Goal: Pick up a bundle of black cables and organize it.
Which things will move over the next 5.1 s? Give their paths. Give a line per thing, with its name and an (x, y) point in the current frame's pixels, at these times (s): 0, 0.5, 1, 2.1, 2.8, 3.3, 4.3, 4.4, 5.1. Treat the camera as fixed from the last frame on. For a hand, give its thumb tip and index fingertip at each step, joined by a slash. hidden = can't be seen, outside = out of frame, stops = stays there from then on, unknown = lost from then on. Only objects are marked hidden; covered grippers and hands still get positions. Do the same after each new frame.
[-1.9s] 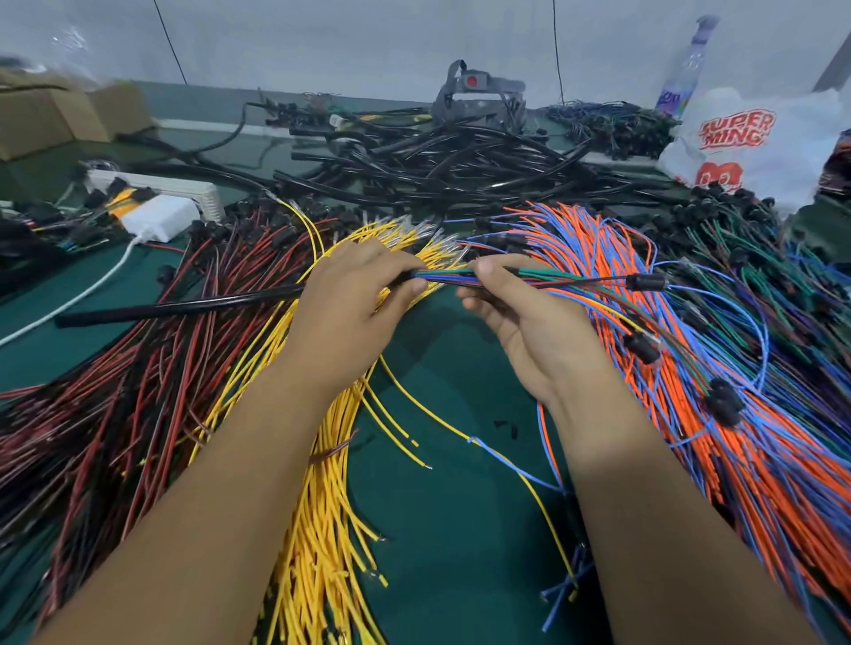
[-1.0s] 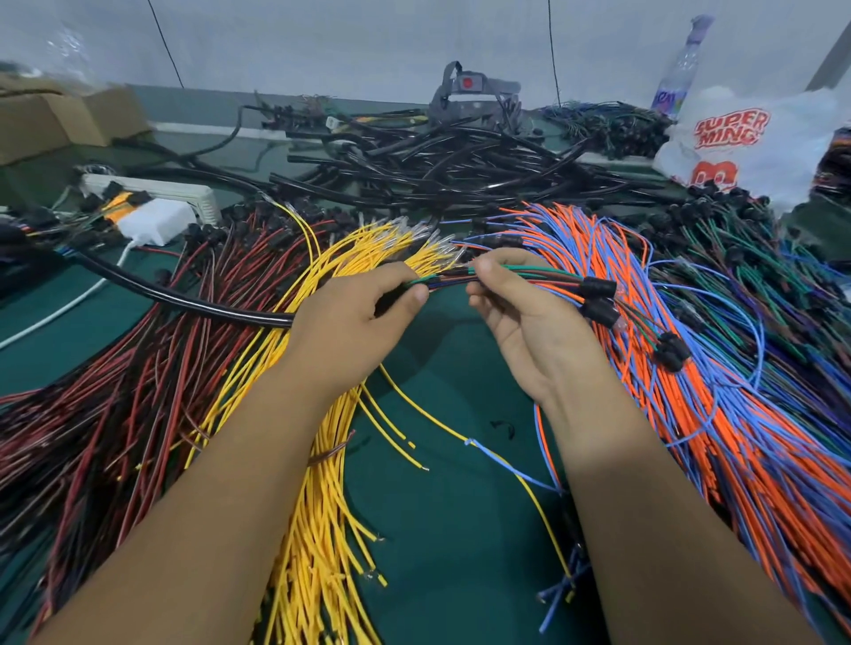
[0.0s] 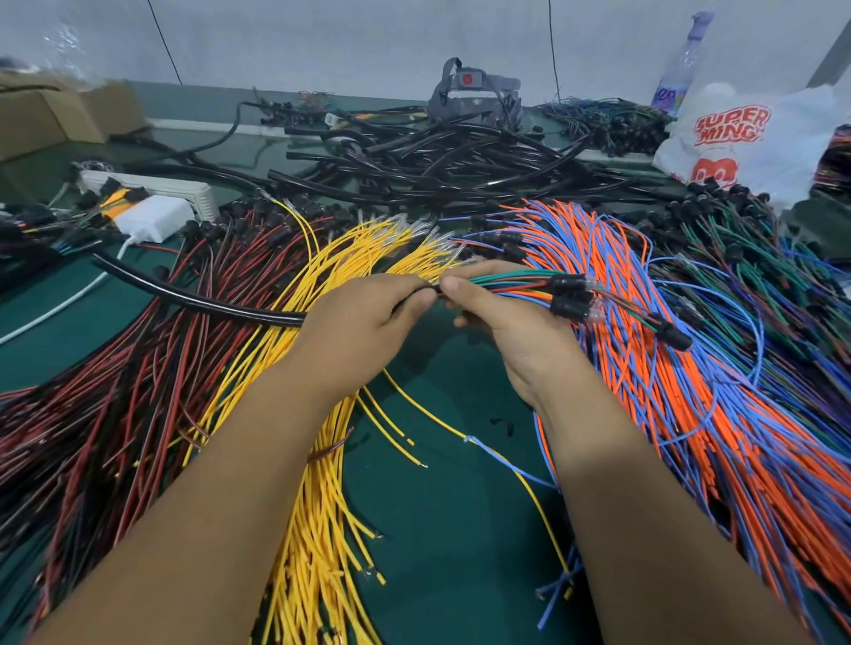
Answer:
black-sleeved wire harness: (352, 309) (342, 303) (340, 294) (301, 322) (293, 322) (302, 323) stops
left hand: (431, 291)/(430, 309) (422, 284)/(427, 293) (434, 286)/(432, 297) (432, 283)/(439, 292) (417, 261)/(419, 303) (434, 284)/(441, 305) (426, 277)/(444, 301) (424, 269)/(443, 292) (459, 311)/(472, 277)
right hand: (443, 282)/(443, 280) (450, 283)/(452, 280) (453, 283)/(458, 278) (450, 266)/(455, 250) (486, 249)/(482, 247) (500, 250)/(483, 244) (502, 246)/(496, 220) (502, 246)/(487, 218) (531, 236)/(505, 274)

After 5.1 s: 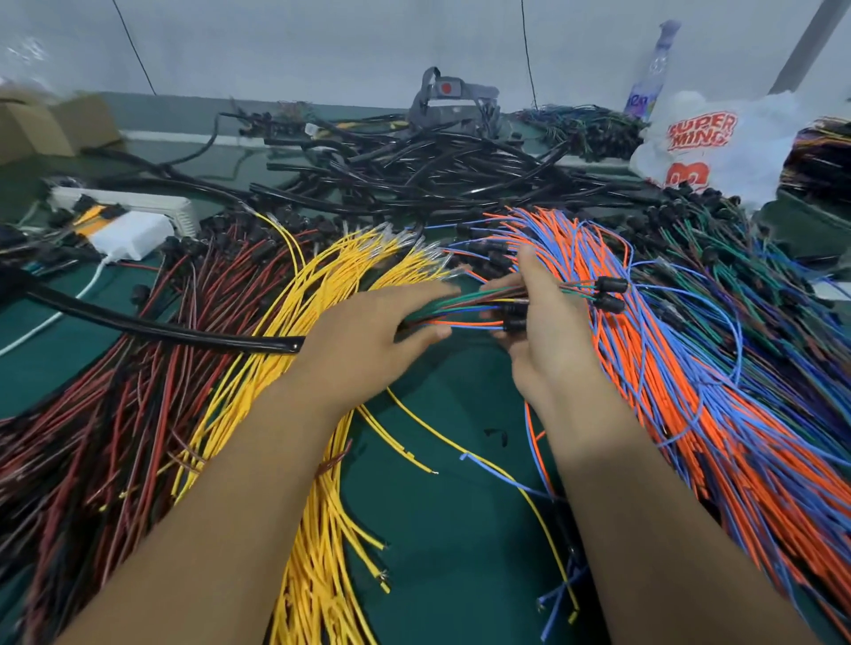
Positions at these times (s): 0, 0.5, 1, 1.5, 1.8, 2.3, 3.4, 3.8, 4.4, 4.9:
black-sleeved wire harness: (289, 344) (292, 335) (296, 331) (281, 341) (286, 354) (272, 356) (276, 352) (279, 360) (261, 361) (256, 363)
left hand: (449, 323)/(461, 289) (428, 301)/(422, 310) (422, 296)/(429, 296) (428, 303)/(418, 302) (432, 301)/(435, 302) (398, 268)/(406, 288) (424, 288)/(422, 322) (445, 295)/(431, 322) (420, 300)/(413, 292) (427, 300)/(419, 296)
right hand: (517, 246)/(493, 285) (487, 247)/(483, 261) (447, 275)/(454, 273) (462, 286)/(469, 267) (438, 298)/(432, 269) (492, 248)/(473, 253) (487, 235)/(455, 227) (488, 244)/(443, 238) (486, 267)/(469, 268) (466, 283)/(462, 285)

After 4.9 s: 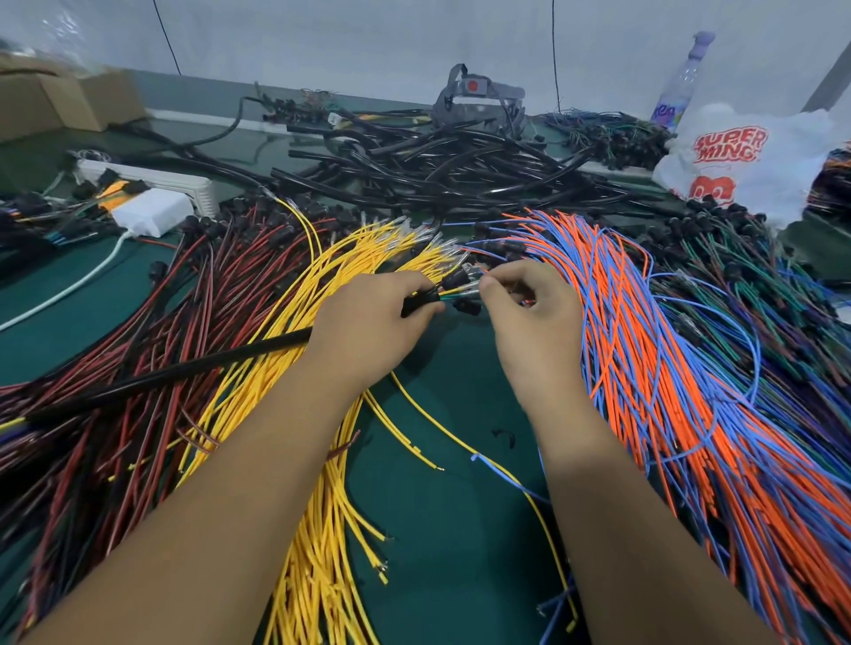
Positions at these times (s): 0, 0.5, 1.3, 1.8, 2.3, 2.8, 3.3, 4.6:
black-sleeved wire harness: (269, 346) (268, 339) (249, 310) (256, 362) (246, 362) (251, 375) (252, 381) (284, 234)
left hand: (443, 296)/(435, 291) (442, 287)/(443, 284) (418, 290)/(422, 282) (429, 259)/(439, 292) (434, 275)/(449, 305) (442, 288)/(431, 314) (451, 286)/(443, 316) (323, 253)/(333, 275)
right hand: (483, 281)/(479, 282) (468, 286)/(463, 282) (478, 273)/(474, 272) (524, 253)/(531, 250) (485, 264)/(473, 274) (474, 272)/(451, 271) (512, 266)/(512, 260) (434, 137)/(470, 116)

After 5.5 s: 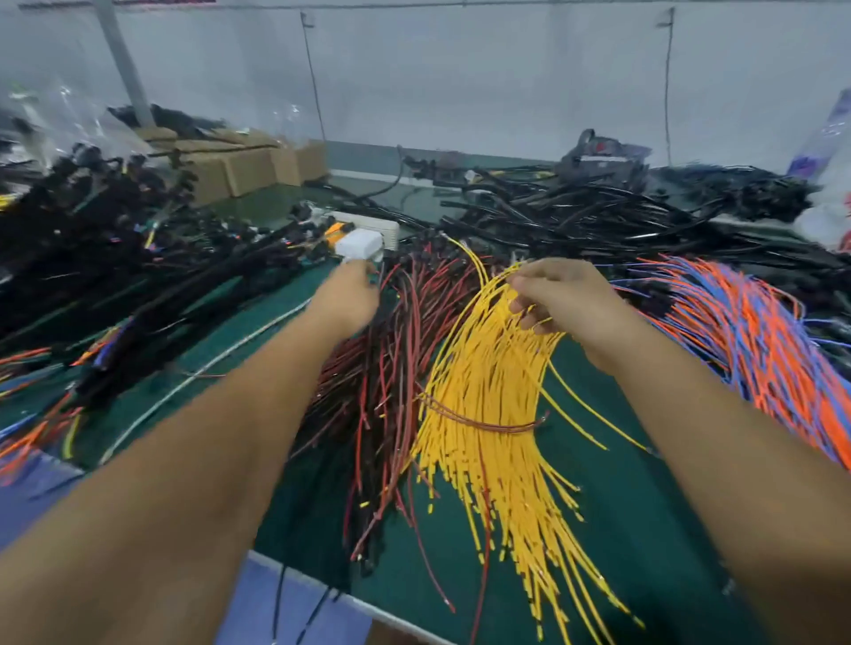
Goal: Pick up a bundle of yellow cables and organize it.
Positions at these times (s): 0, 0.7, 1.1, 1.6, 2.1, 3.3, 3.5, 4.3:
bunch of yellow, red, orange and blue wires: hidden (394, 302) (510, 315) (553, 338) (554, 352) (575, 372) (554, 375) (565, 362)
left hand: (367, 289)/(369, 279) (397, 247)/(404, 257) (514, 297)/(535, 288) (570, 309)/(584, 311) (587, 300)/(588, 307) (593, 319)/(605, 345) (567, 311)/(586, 322) (572, 297)/(594, 312)
right hand: (515, 279)/(504, 284) (564, 320)/(550, 323) (542, 361)/(560, 357) (569, 335)/(574, 342) (604, 293)/(603, 317) (723, 296)/(711, 291) (698, 329)/(679, 334) (652, 306)/(654, 311)

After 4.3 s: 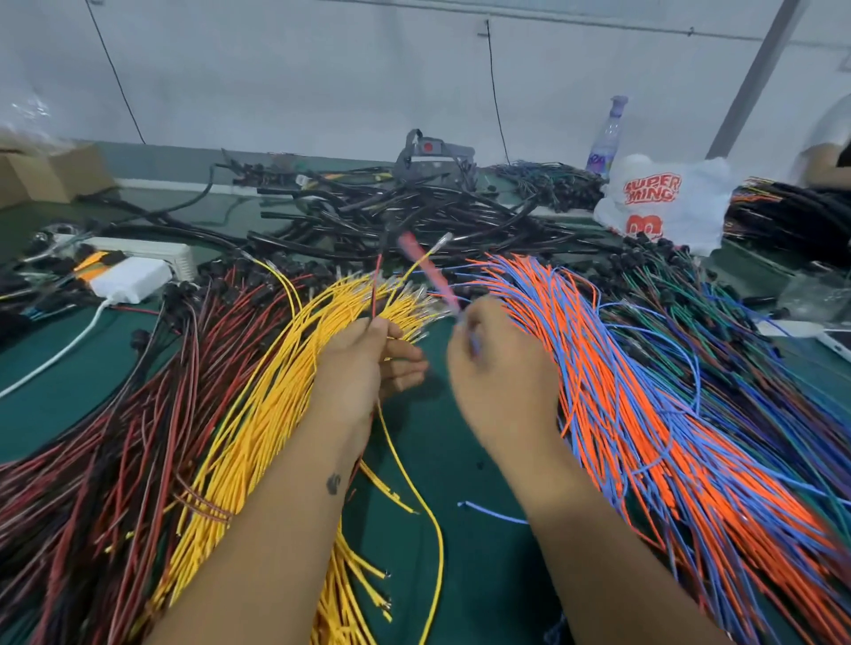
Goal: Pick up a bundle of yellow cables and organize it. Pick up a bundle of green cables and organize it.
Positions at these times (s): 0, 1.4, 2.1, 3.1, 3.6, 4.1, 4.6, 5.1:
bunch of yellow, red, orange and blue wires: (379, 399) (391, 423) (388, 426) (391, 433) (404, 436) (356, 371) (279, 327) (307, 302)
left hand: (382, 319)/(404, 334) (430, 334)/(447, 360) (428, 331)/(443, 360) (410, 325)/(425, 349) (436, 333)/(446, 364) (348, 258)/(360, 275) (230, 181)/(223, 188) (267, 122)/(284, 140)
right hand: (456, 322)/(460, 326) (504, 298)/(489, 310) (479, 298)/(472, 320) (441, 323)/(443, 326) (472, 309)/(474, 317) (346, 351)/(337, 350) (339, 395)/(349, 413) (351, 333)/(318, 352)

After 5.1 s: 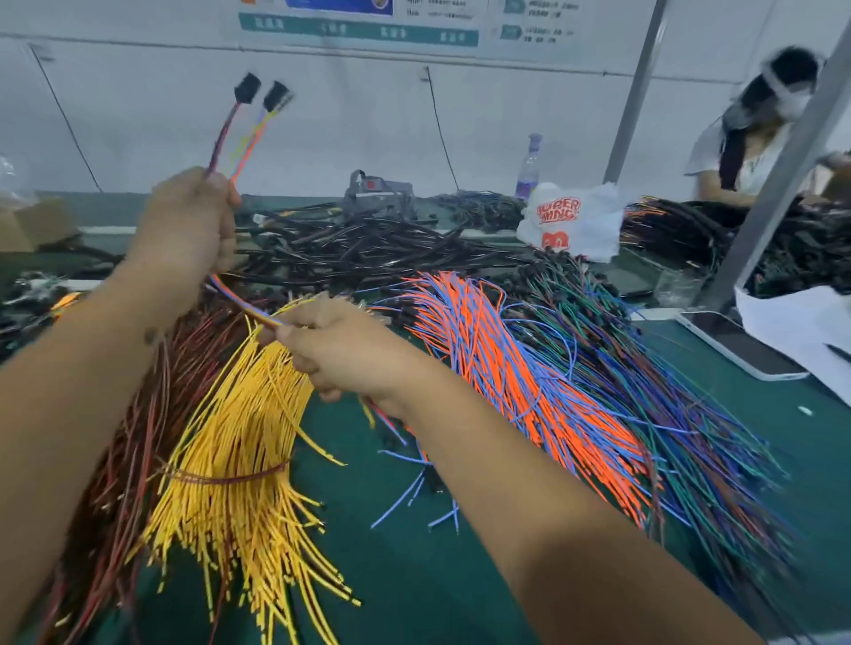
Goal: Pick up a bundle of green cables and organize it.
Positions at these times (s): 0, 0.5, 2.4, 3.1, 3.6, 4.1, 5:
bunch of yellow, red, orange and blue wires: (253, 311) (436, 392) (322, 359) (338, 407) (340, 406) (344, 417) (341, 431)
green and purple wires with black connectors: hidden (624, 379) (529, 285) (391, 393) (356, 413) (358, 422) (355, 425)
left hand: (217, 186)/(229, 199) (430, 310)/(438, 318) (337, 252)/(334, 261) (327, 328)/(345, 329) (317, 325)/(334, 327) (381, 341)/(396, 356) (387, 334)/(390, 357)
right hand: (284, 329)/(262, 346) (543, 310)/(545, 330) (492, 215)/(496, 215) (369, 327)/(350, 318) (351, 330)/(361, 365) (398, 323)/(421, 342) (421, 309)/(408, 318)

